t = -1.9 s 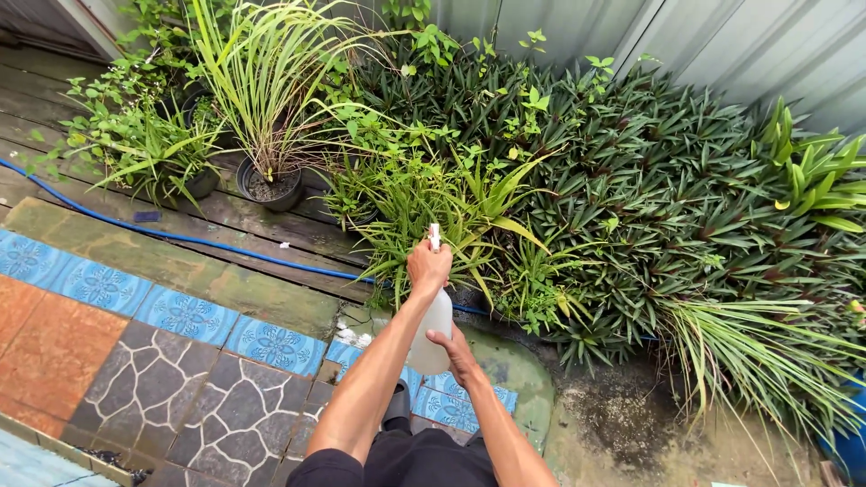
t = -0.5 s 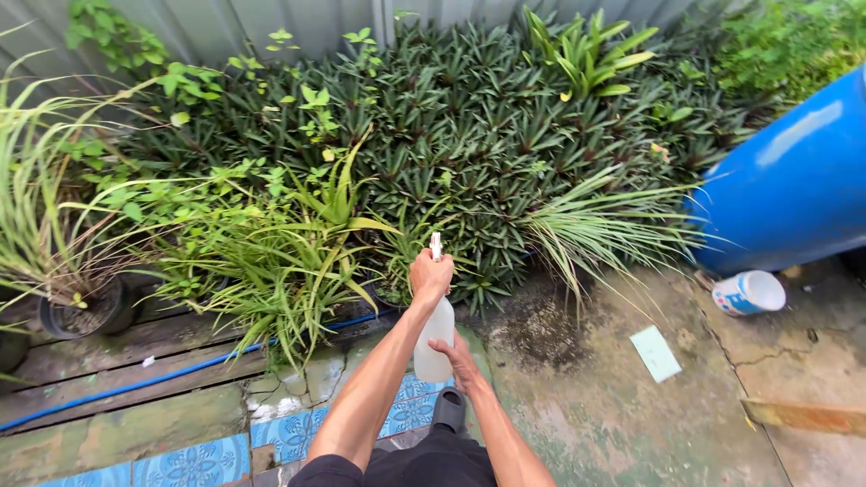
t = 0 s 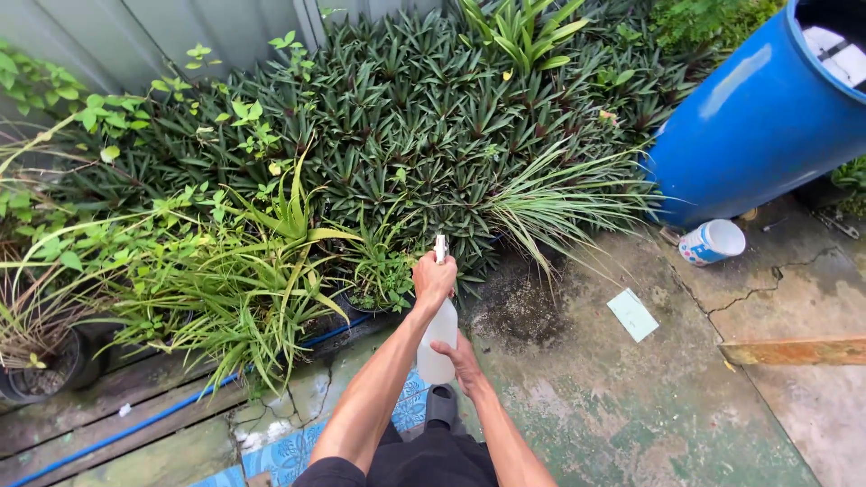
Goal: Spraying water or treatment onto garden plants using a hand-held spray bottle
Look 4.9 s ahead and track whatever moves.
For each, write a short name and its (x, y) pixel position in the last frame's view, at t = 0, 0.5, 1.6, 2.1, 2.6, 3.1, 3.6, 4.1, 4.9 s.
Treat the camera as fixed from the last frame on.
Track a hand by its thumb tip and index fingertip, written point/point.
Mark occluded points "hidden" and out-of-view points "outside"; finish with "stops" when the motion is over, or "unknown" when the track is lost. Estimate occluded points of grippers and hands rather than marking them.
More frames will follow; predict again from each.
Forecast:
translucent white spray bottle: (440, 326) (401, 316) (354, 310) (386, 273) (389, 231) (373, 237) (344, 217) (352, 238) (366, 249)
left hand: (450, 261)/(451, 268) (412, 248)/(413, 252) (361, 238)/(364, 241) (402, 203)/(394, 199) (379, 162)/(375, 163) (358, 161)/(355, 164) (325, 135)/(323, 140) (346, 159)/(336, 161) (362, 175)/(356, 179)
right hand: (429, 341)/(436, 326) (391, 331)/(400, 315) (343, 326)/(354, 309) (379, 287)/(388, 273) (372, 257)/(398, 190) (362, 268)/(365, 221) (348, 234)/(345, 213) (354, 249)/(351, 233) (367, 258)/(366, 245)

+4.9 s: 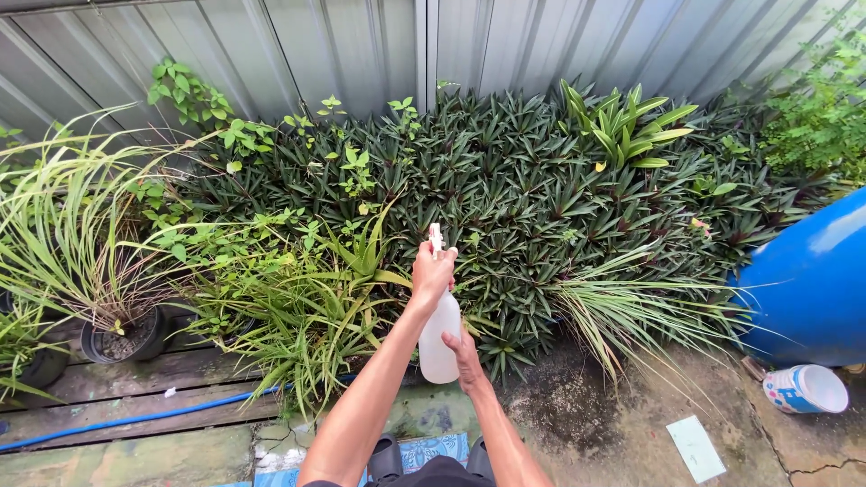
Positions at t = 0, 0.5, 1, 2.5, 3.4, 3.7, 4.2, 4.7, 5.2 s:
translucent white spray bottle: (440, 322) (427, 329) (409, 332) (467, 350) (375, 388) (335, 399) (316, 394) (329, 376) (340, 377)
left hand: (455, 253)/(446, 252) (436, 255)/(429, 260) (406, 261)/(407, 270) (464, 276)/(463, 279) (356, 314)/(362, 320) (312, 325)/(320, 333) (285, 326)/(288, 326) (288, 316)/(292, 318) (302, 319)/(308, 323)
right hand: (439, 332)/(439, 316) (425, 338)/(425, 324) (407, 342)/(406, 327) (470, 360)/(463, 341) (378, 397)/(378, 375) (338, 409)/(339, 386) (316, 403)/(319, 379) (333, 385)/(329, 364) (337, 392)/(332, 370)

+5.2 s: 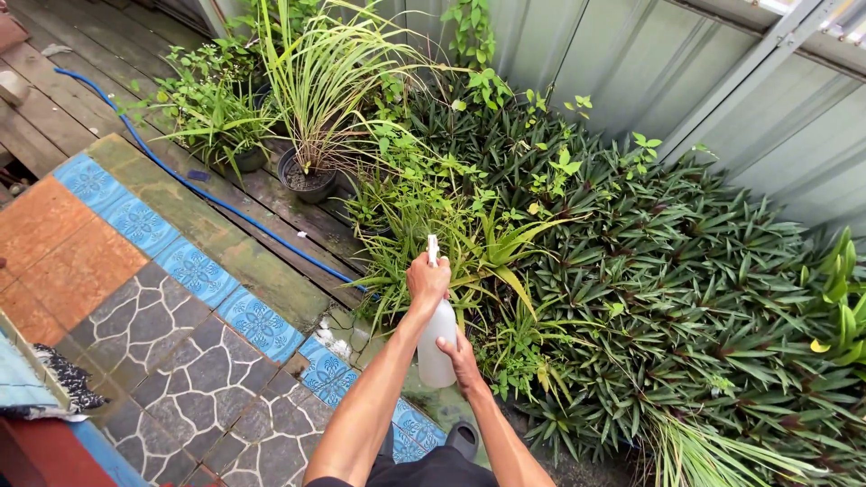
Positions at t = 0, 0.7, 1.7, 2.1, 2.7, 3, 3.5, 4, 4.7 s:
translucent white spray bottle: (438, 330) (432, 335) (390, 329) (397, 333) (401, 326) (401, 325) (403, 330) stops
left hand: (445, 263)/(445, 269) (442, 266)/(443, 273) (396, 262)/(399, 264) (401, 263)/(403, 266) (408, 259)/(409, 264) (406, 260)/(408, 263) (410, 264)/(410, 269) (407, 269)/(408, 271) (429, 257)/(423, 267)
right hand: (431, 339)/(435, 319) (430, 345)/(432, 326) (385, 336)/(390, 320) (393, 340)/(397, 322) (395, 334)/(399, 318) (395, 333)/(400, 316) (397, 338)/(403, 319) (398, 340)/(404, 320) (409, 338)/(410, 321)

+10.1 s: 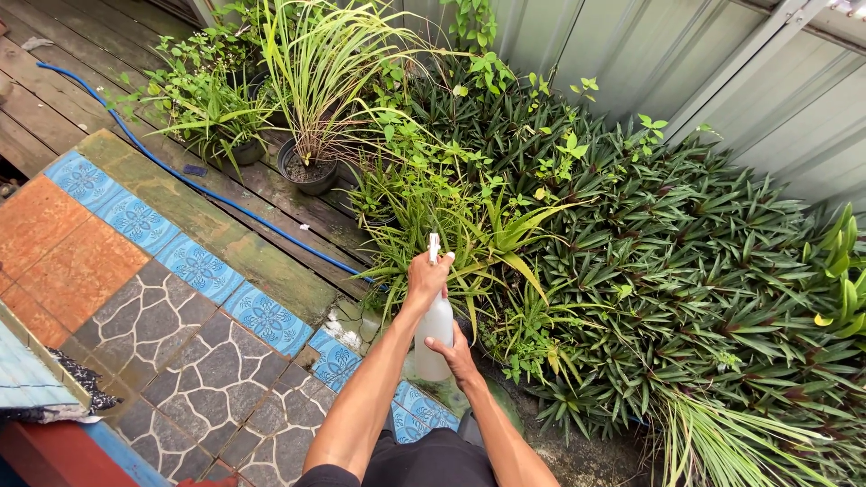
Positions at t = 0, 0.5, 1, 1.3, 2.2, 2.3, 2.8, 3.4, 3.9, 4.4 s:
translucent white spray bottle: (434, 323) (434, 326) (434, 325) (435, 326) (436, 325) (437, 327) (452, 336) (484, 353) (470, 352) (428, 344)
left hand: (446, 258)/(445, 266) (448, 260)/(444, 270) (442, 262)/(441, 270) (443, 264)/(443, 271) (446, 261)/(444, 267) (445, 266)/(446, 273) (467, 274)/(464, 280) (504, 293)/(500, 297) (497, 293)/(492, 301) (465, 291)/(461, 300)
right hand: (424, 342)/(435, 319) (424, 344)/(435, 320) (423, 344)/(434, 319) (422, 344)/(434, 319) (424, 344)/(435, 320) (424, 344)/(436, 320) (441, 353)/(449, 334) (473, 369)/(480, 352) (456, 366)/(467, 354) (409, 353)/(423, 347)

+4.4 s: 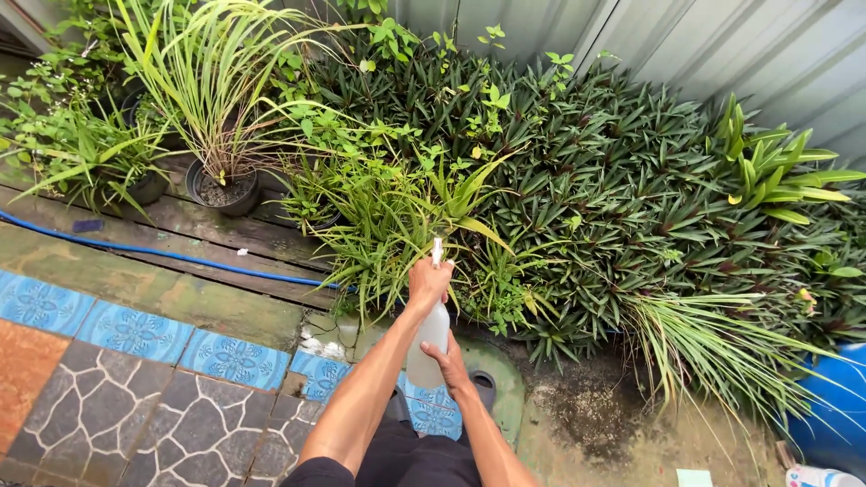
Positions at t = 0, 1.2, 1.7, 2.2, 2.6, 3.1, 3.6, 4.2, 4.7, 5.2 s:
translucent white spray bottle: (430, 330) (489, 434) (491, 469) (488, 474) (488, 477) (487, 470) (483, 445) (470, 370) (485, 352) (506, 376)
left hand: (449, 268)/(446, 277) (523, 371)/(516, 382) (525, 400)/(517, 408) (518, 401)/(509, 408) (524, 410)/(514, 416) (519, 403)/(512, 411) (513, 378)/(507, 388) (503, 312)/(498, 322) (512, 296)/(508, 306) (524, 314)/(522, 328)
right hand: (416, 345)/(426, 334) (470, 448)/(481, 429) outside/(483, 461) outside/(481, 465) outside/(486, 461) (473, 485)/(485, 457) (470, 459)/(482, 437) (456, 378)/(467, 368) (471, 362)/(483, 349) (494, 389)/(501, 370)

